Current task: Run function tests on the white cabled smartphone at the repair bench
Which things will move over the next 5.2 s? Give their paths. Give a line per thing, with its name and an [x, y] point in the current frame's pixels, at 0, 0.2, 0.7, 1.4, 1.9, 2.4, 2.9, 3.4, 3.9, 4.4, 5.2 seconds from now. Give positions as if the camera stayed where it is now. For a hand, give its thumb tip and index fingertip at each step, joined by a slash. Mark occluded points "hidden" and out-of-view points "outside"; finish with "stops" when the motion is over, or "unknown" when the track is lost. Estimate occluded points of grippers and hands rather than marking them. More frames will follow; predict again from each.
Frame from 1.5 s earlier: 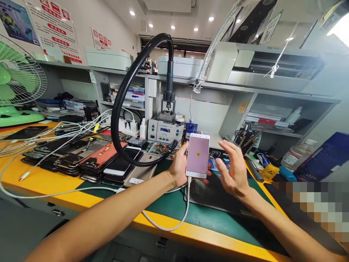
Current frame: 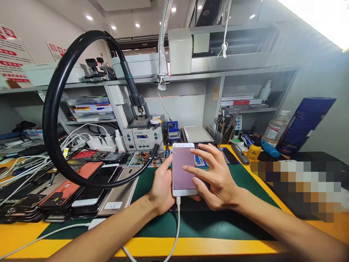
white cabled smartphone: [184, 169] [184, 169] [184, 169] [184, 169] [185, 169] [186, 170] [187, 171] [187, 172] [189, 173] stops
left hand: [174, 155]/[195, 158] [175, 155]/[195, 158] [175, 155]/[197, 158] [175, 155]/[196, 157] [175, 155]/[198, 159] [176, 156]/[201, 166] [176, 156]/[203, 168] [177, 156]/[202, 169] [179, 157]/[204, 172] [179, 156]/[205, 175] [181, 157]/[207, 176]
right hand: [196, 179]/[186, 171] [197, 179]/[186, 170] [197, 177]/[185, 167] [197, 177]/[185, 166] [198, 175]/[185, 164] [198, 173]/[187, 159] [199, 172]/[188, 157] stops

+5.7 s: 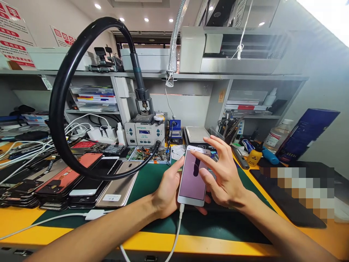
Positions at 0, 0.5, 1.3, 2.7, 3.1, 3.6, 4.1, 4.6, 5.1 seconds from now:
left hand: [185, 158]/[213, 173] [186, 159]/[213, 171] [185, 159]/[204, 166] [184, 159]/[203, 169] [183, 159]/[204, 169] [182, 159]/[204, 169] stops
right hand: [203, 171]/[192, 153] [200, 171]/[189, 153] [189, 174]/[185, 151] [190, 176]/[184, 155] [191, 176]/[184, 155] [195, 174]/[187, 155] [198, 173]/[188, 156] [201, 170]/[190, 154] [203, 168]/[192, 152]

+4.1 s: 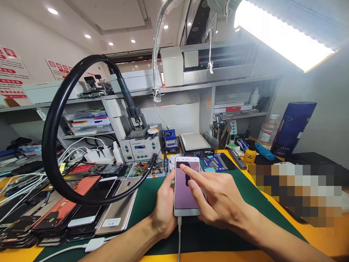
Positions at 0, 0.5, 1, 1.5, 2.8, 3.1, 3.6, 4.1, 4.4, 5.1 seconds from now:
white cabled smartphone: [187, 186] [187, 186] [186, 184] [184, 183] [182, 181] [181, 180] [181, 180] [180, 179] stops
left hand: [177, 169]/[198, 176] [178, 169]/[200, 174] [177, 168]/[200, 174] [174, 168]/[199, 175] [171, 165]/[195, 178] [170, 165]/[196, 173] [170, 165]/[196, 173] [169, 163]/[194, 173] [169, 163]/[193, 171] [167, 162]/[191, 168]
right hand: [192, 184]/[181, 167] [195, 181]/[183, 165] [196, 177]/[185, 163] [200, 174]/[188, 160] [203, 172]/[192, 159] [204, 173]/[191, 161] [203, 174]/[191, 162] [202, 176]/[189, 166] [202, 178]/[189, 168] [202, 181]/[188, 172]

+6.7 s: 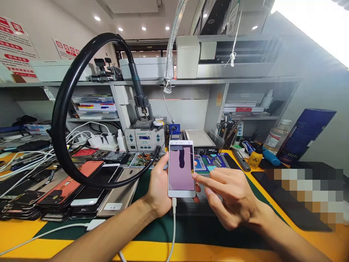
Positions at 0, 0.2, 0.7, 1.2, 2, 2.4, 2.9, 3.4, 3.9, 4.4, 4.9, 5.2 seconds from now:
right hand: [208, 188]/[193, 180] [208, 190]/[193, 183] [209, 193]/[192, 187] [208, 198]/[190, 191] [208, 201]/[191, 195] [205, 201]/[191, 196] [203, 201]/[188, 195] [203, 202]/[188, 195] [204, 207]/[187, 197] [200, 204]/[185, 192] [197, 204]/[181, 191] [206, 194]/[190, 183]

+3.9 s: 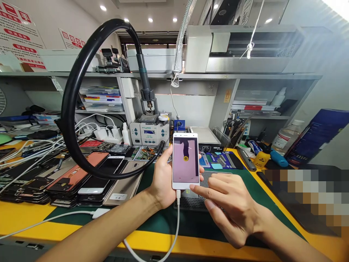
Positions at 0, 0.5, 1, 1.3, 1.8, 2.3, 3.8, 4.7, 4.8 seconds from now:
right hand: [211, 203]/[193, 192] [206, 200]/[192, 187] [203, 199]/[188, 186] [213, 190]/[197, 178] [209, 180]/[199, 172] [208, 186]/[196, 178] [213, 176]/[200, 168] [201, 180]/[190, 170] [201, 180]/[189, 169]

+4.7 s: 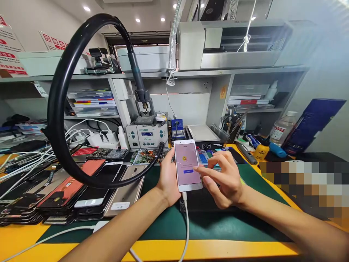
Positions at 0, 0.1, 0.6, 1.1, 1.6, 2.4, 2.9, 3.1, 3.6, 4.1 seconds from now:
right hand: [207, 179]/[195, 170] [207, 180]/[194, 169] [205, 185]/[193, 177] [210, 186]/[196, 177] [206, 182]/[194, 168] [202, 183]/[192, 170] [203, 183]/[192, 172] [203, 184]/[192, 174] [204, 188]/[192, 180] [206, 193]/[193, 187]

